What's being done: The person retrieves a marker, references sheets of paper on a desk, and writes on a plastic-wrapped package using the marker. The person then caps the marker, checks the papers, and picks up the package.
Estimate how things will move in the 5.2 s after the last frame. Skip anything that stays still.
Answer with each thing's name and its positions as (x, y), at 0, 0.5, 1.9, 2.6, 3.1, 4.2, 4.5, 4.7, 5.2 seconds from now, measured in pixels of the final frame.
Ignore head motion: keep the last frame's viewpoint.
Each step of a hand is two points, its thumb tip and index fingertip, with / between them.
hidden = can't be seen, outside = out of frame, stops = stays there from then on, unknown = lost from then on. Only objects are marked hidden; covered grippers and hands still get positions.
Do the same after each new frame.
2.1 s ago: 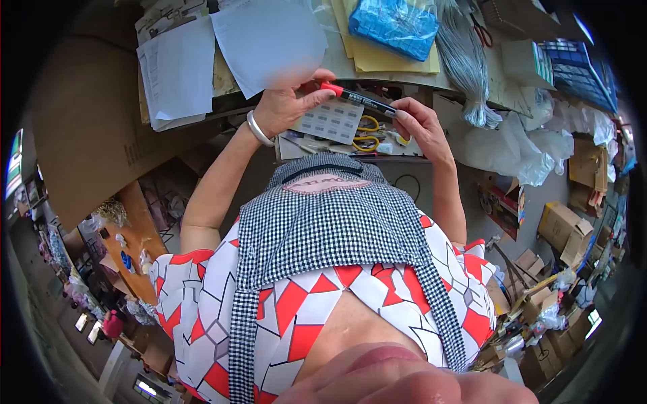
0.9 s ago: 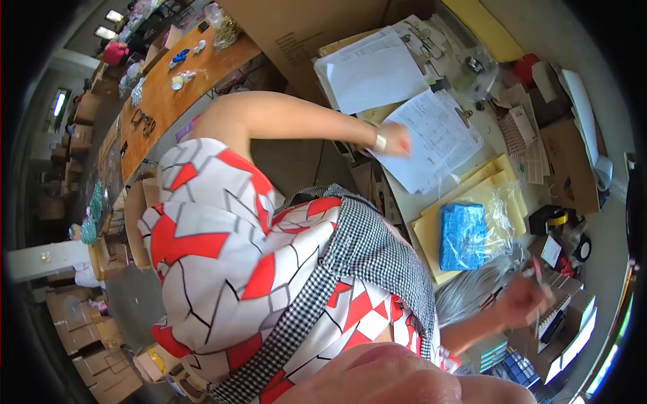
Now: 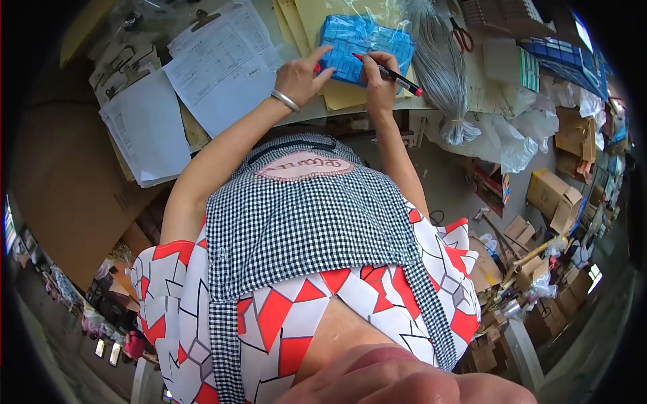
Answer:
black marker with red tip: (390, 75) (363, 76) (408, 14) outside outside outside (402, 3) (404, 6) (397, 4)
red marker cap: (317, 69) hidden outside outside stops
left hand: (334, 72)/(331, 49) (315, 95)/(322, 75) outside outside outside outside stops
right hand: (365, 57)/(369, 56) (341, 63)/(345, 60) outside outside outside outside outside stops

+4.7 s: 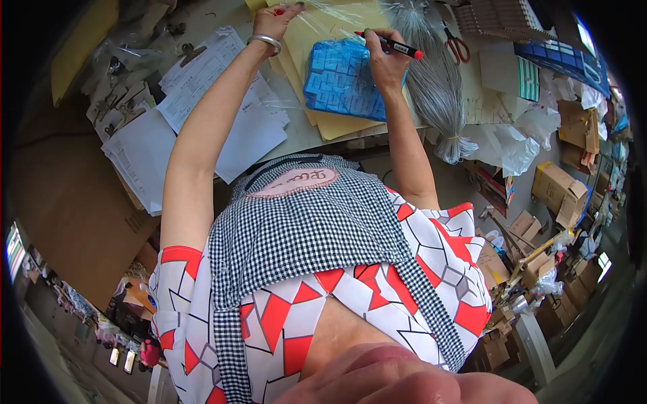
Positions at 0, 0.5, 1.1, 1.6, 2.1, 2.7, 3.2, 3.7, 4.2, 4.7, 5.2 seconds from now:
black marker with red tip: (392, 44) (384, 42) (395, 55) (411, 42) (412, 43) (411, 38) (411, 36) (406, 40) (406, 42) (418, 45) (425, 46)
left hand: (296, 9)/(290, 20) (297, 8)/(292, 18) (289, 12)/(286, 21) outside outside outside outside outside outside outside outside
right hand: (367, 32)/(372, 33) (361, 32)/(366, 33) (373, 44)/(377, 48) (391, 28)/(393, 29) (393, 29)/(394, 30) (391, 26)/(391, 28) (392, 23)/(394, 27) (385, 30)/(388, 35) (386, 33)/(389, 37) (398, 37)/(400, 41) (406, 34)/(409, 36)

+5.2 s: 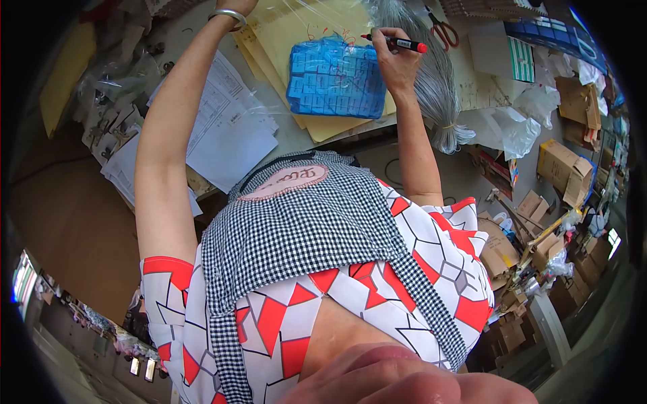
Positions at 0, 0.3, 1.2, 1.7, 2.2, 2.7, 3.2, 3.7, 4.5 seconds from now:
black marker with red tip: (397, 42) (397, 43) (395, 54) (423, 61) (360, 57) (351, 57) (345, 66) (349, 63) (366, 65)
right hand: (374, 32)/(378, 34) (377, 33)/(381, 35) (374, 47)/(377, 51) (403, 47)/(403, 50) (333, 50)/(337, 50) (324, 53)/(331, 56) (320, 62)/(325, 64) (326, 62)/(332, 65) (342, 60)/(347, 61)

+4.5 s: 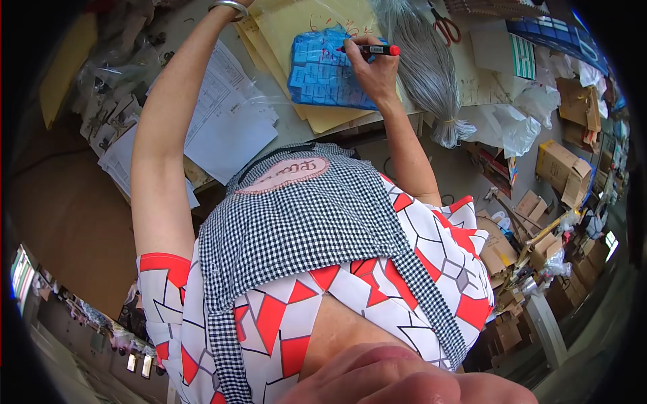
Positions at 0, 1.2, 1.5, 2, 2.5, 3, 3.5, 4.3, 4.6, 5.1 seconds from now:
black marker with red tip: (371, 49) (393, 56) (424, 70) (357, 210) (320, 208) (290, 223) (266, 240) hidden hidden hidden
red marker cap: hidden hidden (246, 19) (284, 182) (277, 195) (269, 226) (253, 244) hidden hidden hidden
left hand: outside outside (272, 26)/(250, 0) (303, 188)/(297, 146) (287, 198)/(282, 166) (275, 240)/(276, 224) (267, 250)/(263, 240) (232, 200)/(225, 189) stops
right hand: (346, 43)/(352, 45) (370, 50)/(372, 55) (403, 55)/(401, 57) (344, 201)/(330, 196) (287, 211)/(282, 206) (313, 217)/(308, 209) (274, 249)/(273, 237) (300, 173)/(300, 173) (302, 167)/(304, 171) (318, 185)/(316, 184)

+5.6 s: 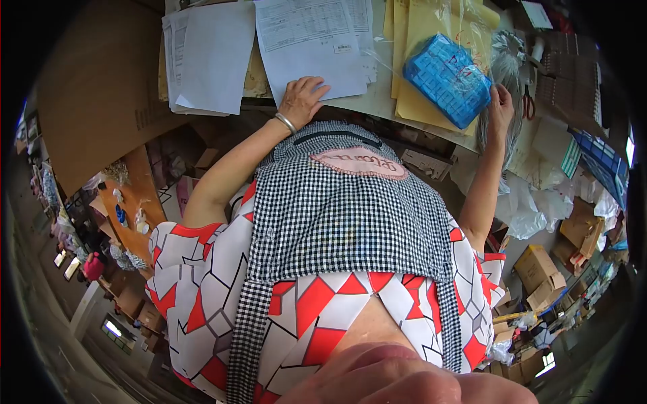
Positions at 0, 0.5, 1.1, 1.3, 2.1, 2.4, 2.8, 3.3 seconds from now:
blue package in clear plastic bag: (449, 79) (450, 81) (454, 82) (453, 83) (453, 84) (448, 80) (461, 92) (485, 96)
right hand: (494, 87)/(499, 84) (496, 71)/(495, 72) (501, 72)/(500, 70) (505, 75)/(504, 73) (511, 78)/(503, 73) (510, 65)/(504, 60) (535, 101)/(527, 95) (561, 130)/(551, 130)

